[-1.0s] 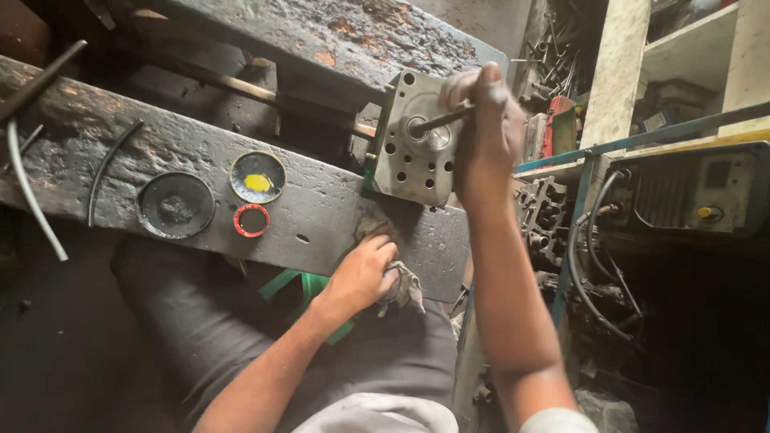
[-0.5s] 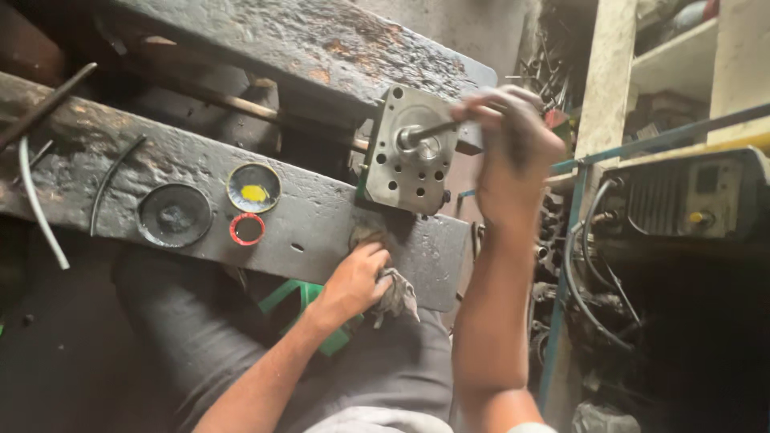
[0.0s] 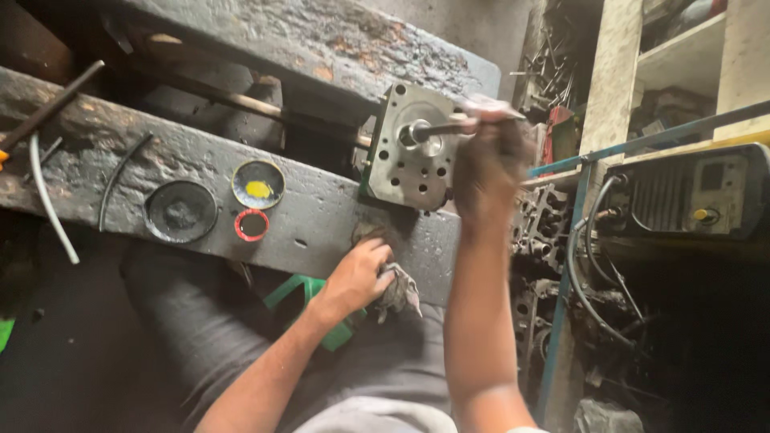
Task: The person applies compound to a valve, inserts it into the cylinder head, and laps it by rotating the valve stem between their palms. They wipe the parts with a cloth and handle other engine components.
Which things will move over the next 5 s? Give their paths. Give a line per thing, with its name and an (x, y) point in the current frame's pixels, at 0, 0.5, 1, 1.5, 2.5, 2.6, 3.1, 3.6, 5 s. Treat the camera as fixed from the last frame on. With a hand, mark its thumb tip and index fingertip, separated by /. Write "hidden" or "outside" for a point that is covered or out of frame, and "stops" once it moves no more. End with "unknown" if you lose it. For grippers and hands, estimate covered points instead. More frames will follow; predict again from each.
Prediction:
engine valve with dark lapping rod: (444, 129) (436, 116) (434, 134) (465, 104) (458, 138) (458, 141) (453, 126) (443, 131) (447, 124)
left hand: (393, 274)/(386, 262) (393, 281)/(394, 257) (422, 155)/(419, 103) (483, 111)/(472, 42) (436, 82)/(455, 51) (458, 162)/(460, 113) (468, 173)/(454, 98) (465, 115)/(436, 41) (498, 171)/(469, 96)
right hand: (452, 111)/(453, 104) (411, 125)/(440, 104) (509, 60)/(473, 49) (517, 61)/(509, 36) (497, 85)/(493, 67) (530, 44)/(526, 25) (496, 47)/(531, 23) (495, 73)/(495, 49) (503, 40)/(485, 26)

